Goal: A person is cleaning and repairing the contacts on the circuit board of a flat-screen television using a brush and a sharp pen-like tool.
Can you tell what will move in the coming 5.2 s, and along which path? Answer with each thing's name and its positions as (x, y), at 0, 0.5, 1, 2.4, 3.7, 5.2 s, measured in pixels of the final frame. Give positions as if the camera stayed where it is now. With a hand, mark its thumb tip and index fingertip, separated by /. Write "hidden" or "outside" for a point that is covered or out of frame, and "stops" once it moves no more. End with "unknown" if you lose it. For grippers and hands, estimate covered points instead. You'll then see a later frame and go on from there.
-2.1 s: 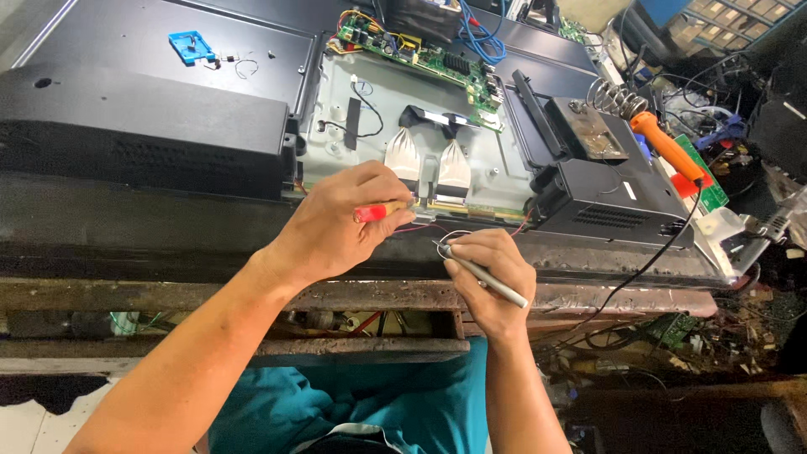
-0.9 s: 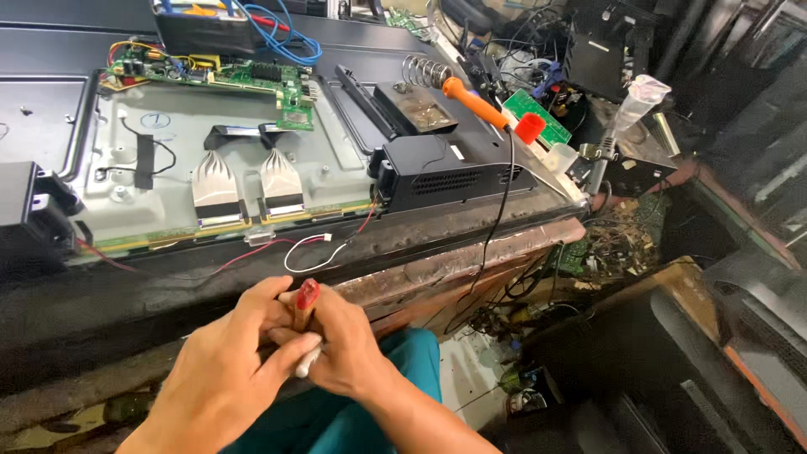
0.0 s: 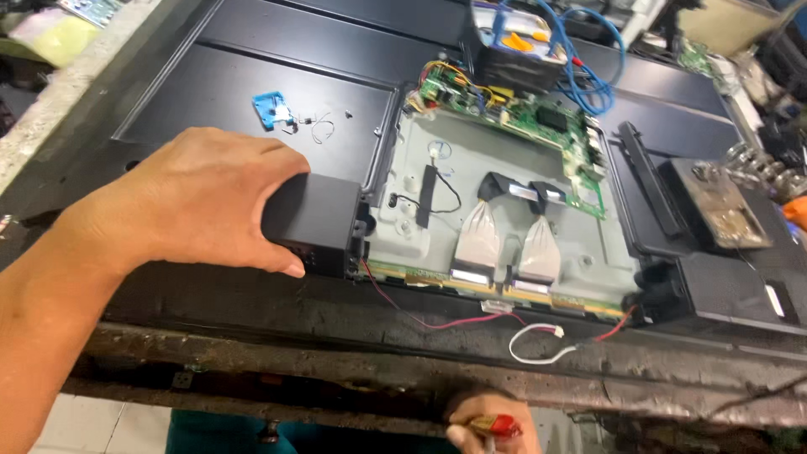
small brush with red-tipped wooden handle: (493, 426) (530, 348) (515, 332) (465, 384) (545, 235) (663, 320)
silver pen-like scraping tool: (490, 444) (506, 351) (492, 336) (442, 376) (520, 260) (633, 327)
left hand: (295, 275)/(281, 190) (299, 276)/(280, 185) (297, 277)/(263, 197) (301, 276)/(299, 173) stops
right hand: (451, 433)/(448, 422) (465, 331)/(475, 313) (456, 320)/(475, 302) (442, 332)/(453, 332) (478, 257)/(498, 257) (581, 303)/(610, 314)

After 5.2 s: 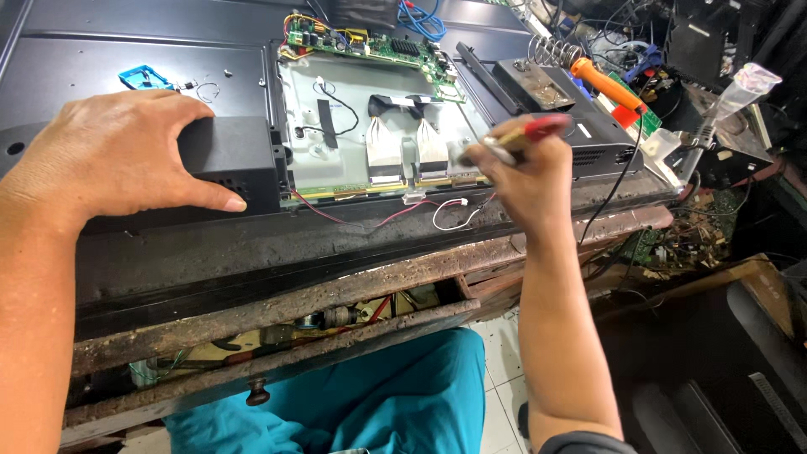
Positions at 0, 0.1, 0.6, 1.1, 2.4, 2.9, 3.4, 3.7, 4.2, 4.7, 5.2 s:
small brush with red-tipped wooden handle: (514, 139) (519, 159) (489, 174) (431, 193) (376, 248) (327, 292) (327, 269) (308, 274) (287, 279) (285, 279) (295, 279)
silver pen-like scraping tool: (501, 153) (508, 173) (477, 183) (419, 205) (377, 269) (412, 293) (407, 254) (382, 248) (342, 240) (322, 235) (320, 236)
left hand: (241, 206)/(200, 128) (242, 205)/(201, 126) (243, 205)/(195, 138) (243, 206)/(203, 127) (299, 249)/(297, 226) (326, 297)/(301, 291) (308, 262)/(296, 246) (289, 267)/(282, 241) (261, 280)/(274, 249) (262, 277)/(267, 257) (276, 279)/(277, 252)
right hand: (465, 152)/(485, 151) (470, 166)/(481, 163) (447, 171)/(457, 169) (399, 191)/(403, 181) (340, 277)/(352, 270) (358, 307)/(344, 296) (379, 230)/(369, 217) (347, 236)/(355, 226) (323, 242)/(326, 229) (312, 239)/(310, 228) (305, 239)/(303, 223)

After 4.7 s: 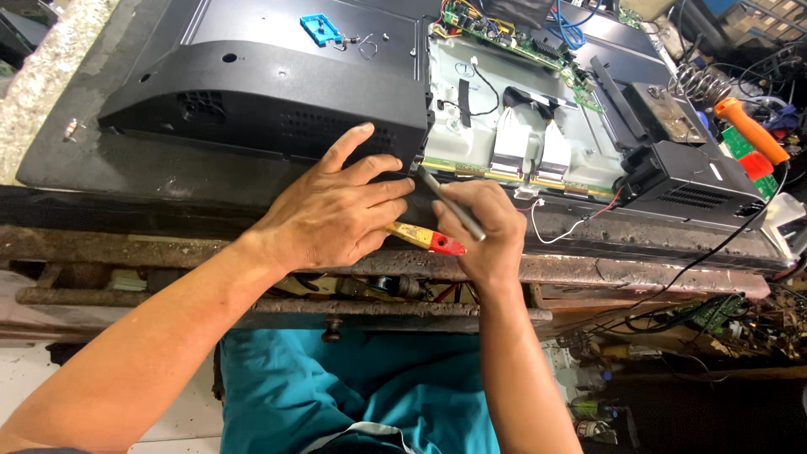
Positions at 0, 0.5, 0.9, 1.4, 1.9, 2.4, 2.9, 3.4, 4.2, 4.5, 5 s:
small brush with red-tipped wooden handle: (410, 233) (416, 236) (415, 238) (417, 239) (419, 241) (427, 229) stops
silver pen-like scraping tool: (450, 203) (449, 203) (453, 200) (460, 191) (472, 212) (451, 212) (450, 203) (446, 203) (452, 202) (451, 203) (460, 206)
left hand: (391, 226)/(400, 209) (399, 232)/(407, 207) (400, 230)/(407, 208) (400, 233)/(404, 210) (402, 231)/(405, 209) (405, 216)/(393, 211) (405, 217)/(400, 197) (406, 216)/(399, 198) (406, 213)/(399, 197) stops
right hand: (439, 204)/(442, 193) (433, 202)/(439, 187) (435, 202)/(436, 184) (441, 196)/(437, 182) (459, 207)/(457, 193) (442, 204)/(447, 197) (440, 198)/(447, 192) (437, 197)/(443, 190) (440, 197)/(446, 189) (442, 197)/(445, 188) (448, 199)/(454, 190)

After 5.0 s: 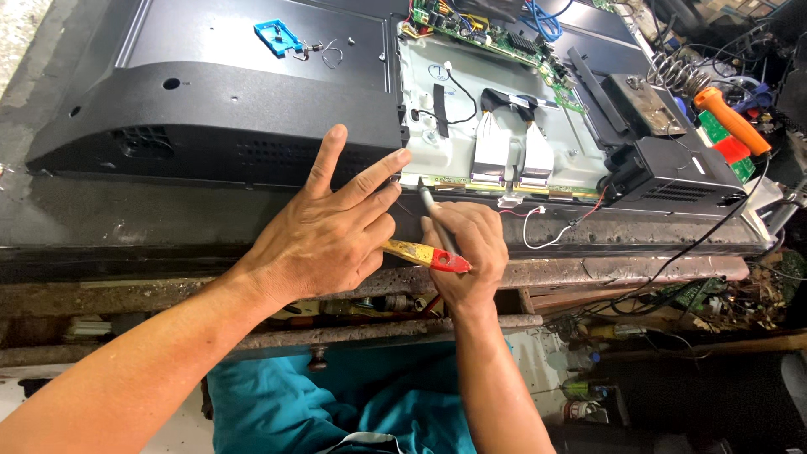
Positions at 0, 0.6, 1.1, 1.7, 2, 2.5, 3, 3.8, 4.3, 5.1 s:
silver pen-like scraping tool: (440, 226) (438, 226) (450, 235) (471, 227) (501, 160) (458, 134) (513, 185) (464, 230) (467, 231) (457, 235)
left hand: (380, 234)/(369, 230) (381, 235)/(372, 228) (390, 246)/(395, 211) (388, 241)/(390, 214) (389, 239)/(385, 217) (391, 237)/(386, 218) (390, 238)/(384, 220) (391, 244)/(398, 212) stops
right hand: (427, 218)/(432, 210) (427, 218)/(430, 211) (434, 225)/(442, 216) (446, 221)/(456, 204) (481, 158)/(482, 162) (437, 155)/(447, 142) (472, 178)/(497, 180) (442, 218)/(449, 212) (443, 220)/(451, 212) (436, 221)/(442, 212)

